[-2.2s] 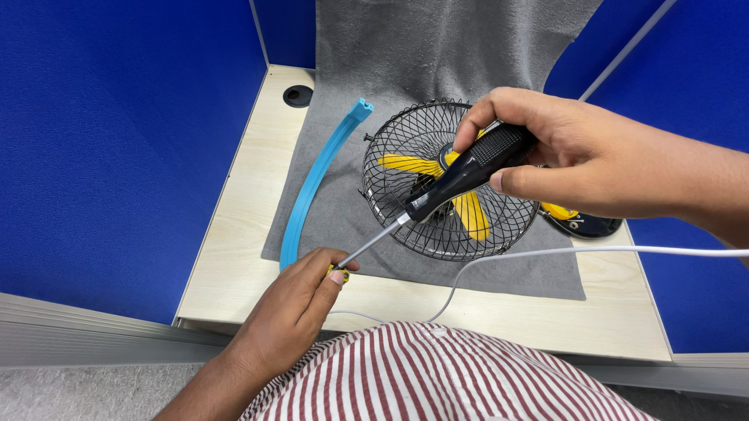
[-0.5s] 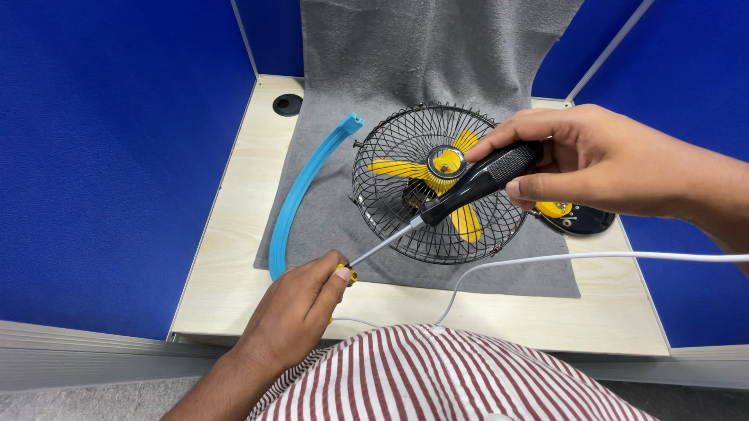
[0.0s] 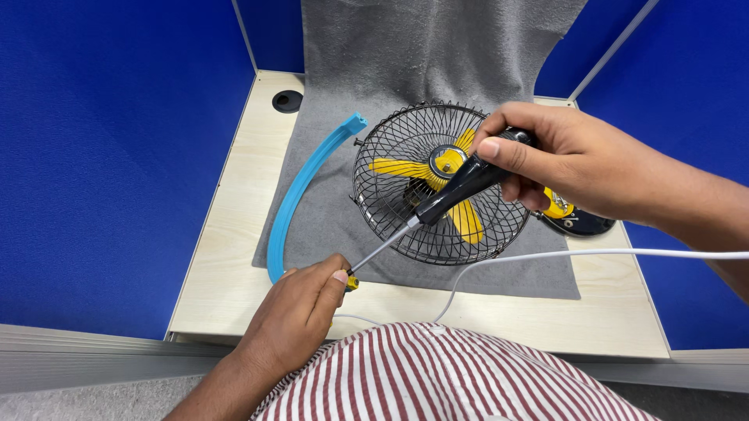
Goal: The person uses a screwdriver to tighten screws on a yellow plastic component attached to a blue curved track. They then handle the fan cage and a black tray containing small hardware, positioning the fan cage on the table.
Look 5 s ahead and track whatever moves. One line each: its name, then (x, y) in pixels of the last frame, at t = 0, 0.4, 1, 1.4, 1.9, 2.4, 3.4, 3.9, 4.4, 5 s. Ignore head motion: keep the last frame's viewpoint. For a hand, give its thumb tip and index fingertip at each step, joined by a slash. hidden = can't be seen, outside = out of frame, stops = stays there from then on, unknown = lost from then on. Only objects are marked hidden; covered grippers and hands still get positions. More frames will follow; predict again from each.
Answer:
left hand: (340, 269)/(340, 295) (342, 265)/(350, 277) (339, 262)/(345, 287) (337, 262)/(343, 288) (333, 260)/(340, 288) (329, 251)/(338, 283) (332, 255)/(341, 286) stops
right hand: (486, 151)/(479, 162) (486, 168)/(462, 144) (498, 171)/(469, 141) (492, 180)/(463, 152) (493, 184)/(467, 154) (489, 140)/(478, 164) (501, 181)/(461, 154) (491, 194)/(460, 151) (468, 165)/(468, 169) (476, 139)/(489, 169)

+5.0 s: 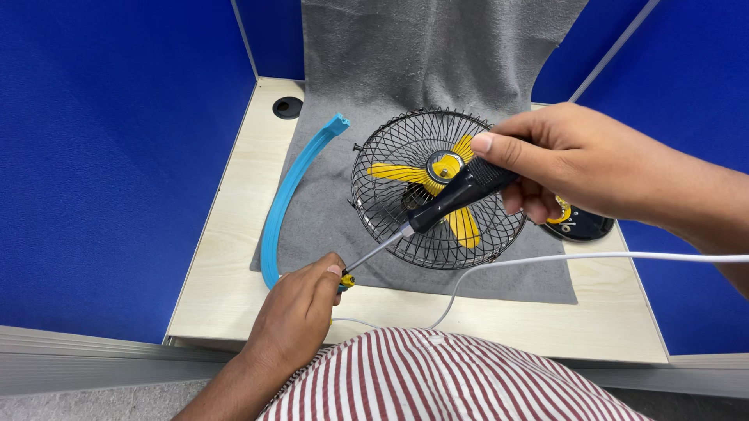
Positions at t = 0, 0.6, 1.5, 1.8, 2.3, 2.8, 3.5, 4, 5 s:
right hand: (476, 147)/(488, 176) (468, 168)/(472, 177) (500, 214)/(464, 169) (495, 209)/(458, 183) (471, 171)/(460, 172) (464, 175)/(461, 173) (468, 177)/(459, 174) (470, 177)/(457, 178) (459, 157)/(456, 175)

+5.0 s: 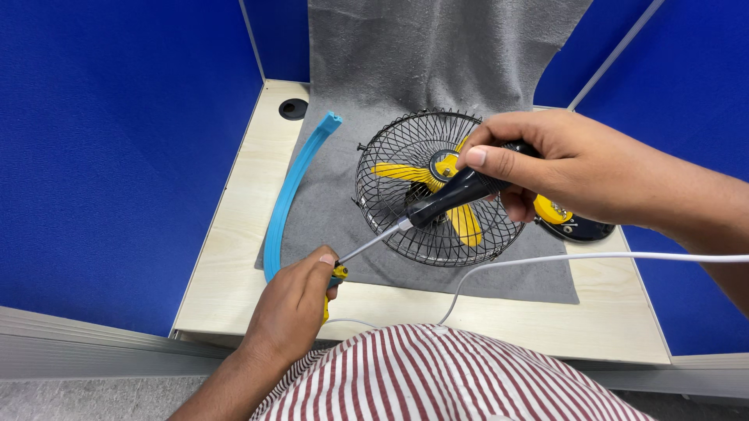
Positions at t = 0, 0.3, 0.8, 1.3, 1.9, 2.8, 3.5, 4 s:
black-handled screwdriver: (440, 201) (442, 179) (437, 172) (434, 172) (435, 187) (434, 193) stops
left hand: (324, 255)/(334, 284) (309, 234)/(323, 263) (294, 222)/(315, 251) (302, 225)/(319, 259) (333, 253)/(326, 273) (330, 255)/(324, 279) stops
right hand: (461, 157)/(458, 175) (491, 136)/(475, 145) (494, 154)/(471, 132) (494, 154)/(470, 134) (473, 188)/(441, 156) (476, 129)/(475, 171) (467, 137)/(482, 167) (481, 185)/(459, 160)

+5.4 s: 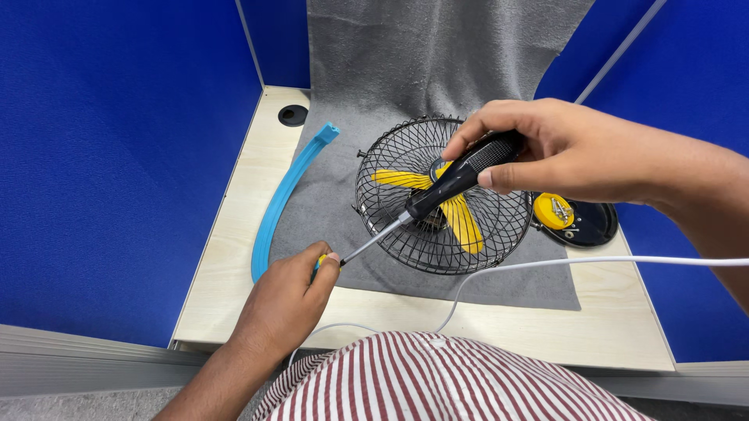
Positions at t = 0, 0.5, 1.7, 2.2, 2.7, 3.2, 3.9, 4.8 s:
black-handled screwdriver: (435, 194) (436, 209) (435, 210) (434, 196) (434, 196) (437, 202) (434, 199) (438, 223)
right hand: (472, 184)/(449, 159) (488, 202)/(461, 169) (475, 160)/(471, 178) (471, 134)/(475, 169) (475, 177)/(466, 161) (489, 195)/(463, 164) (495, 185)/(471, 163) (490, 211)/(468, 193)

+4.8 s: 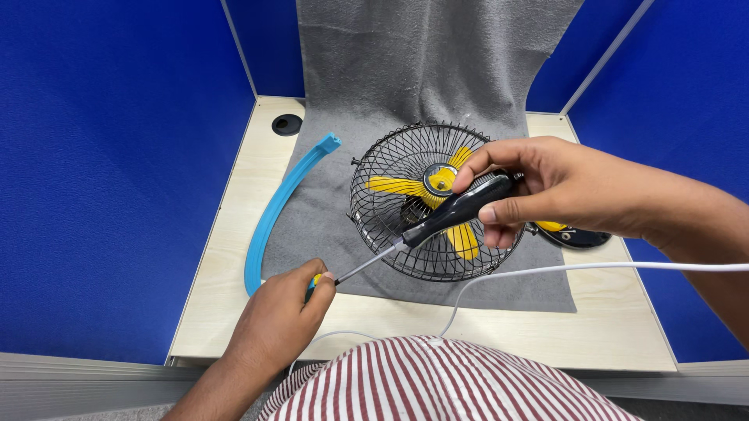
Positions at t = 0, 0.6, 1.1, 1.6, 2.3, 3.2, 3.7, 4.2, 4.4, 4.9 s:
black-handled screwdriver: (429, 227) (424, 213) (434, 225) (432, 228) (435, 223) (431, 219) (433, 222) (439, 226) (436, 226) (444, 217)
left hand: (330, 279)/(323, 293) (326, 275)/(322, 295) (330, 273)/(324, 290) (330, 277)/(324, 296) (329, 270)/(323, 288) (330, 274)/(326, 292) (327, 270)/(324, 290) (331, 271)/(326, 288) (332, 272)/(325, 290) (308, 223)/(317, 261)
right hand: (479, 214)/(458, 196) (483, 207)/(453, 183) (476, 222)/(461, 187) (464, 187)/(472, 208) (476, 224)/(450, 194) (472, 180)/(471, 192) (489, 214)/(465, 185) (480, 228)/(457, 198) (490, 211)/(472, 196) (492, 221)/(475, 197)

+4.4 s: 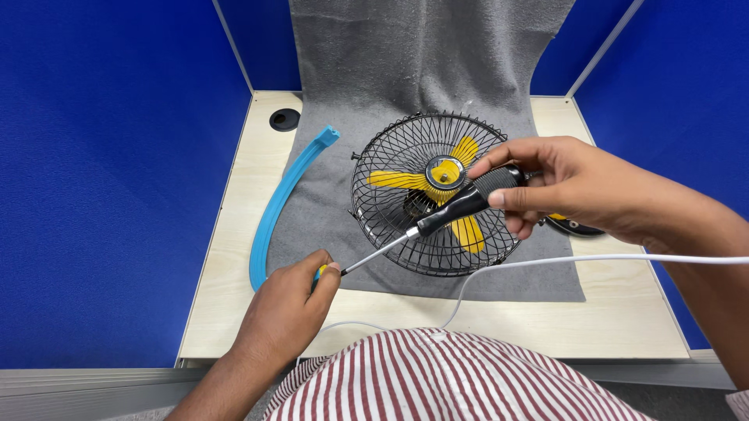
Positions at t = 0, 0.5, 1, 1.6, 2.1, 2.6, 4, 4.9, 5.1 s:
black-handled screwdriver: (440, 218) (448, 208) (454, 222) (497, 235) (518, 234) (535, 235) (529, 235) (600, 230) (585, 251)
blue curved track with yellow end piece: (267, 222) (271, 218) (283, 209) (305, 194) (300, 184) (300, 180) (297, 212) (262, 221) (259, 220)
left hand: (335, 268)/(329, 286) (309, 219)/(320, 257) (288, 204)/(318, 243) (303, 210)/(320, 227) (302, 204)/(316, 220) (322, 215)/(317, 213) (332, 222)/(337, 241) (320, 248)/(334, 218) (319, 245)/(334, 217)
right hand: (495, 201)/(476, 186) (497, 211)/(480, 186) (505, 208)/(488, 204) (559, 229)/(536, 226) (579, 233)/(559, 230) (595, 236)/(577, 232) (589, 239)/(573, 233) (649, 253)/(635, 250) (627, 269)/(617, 267)

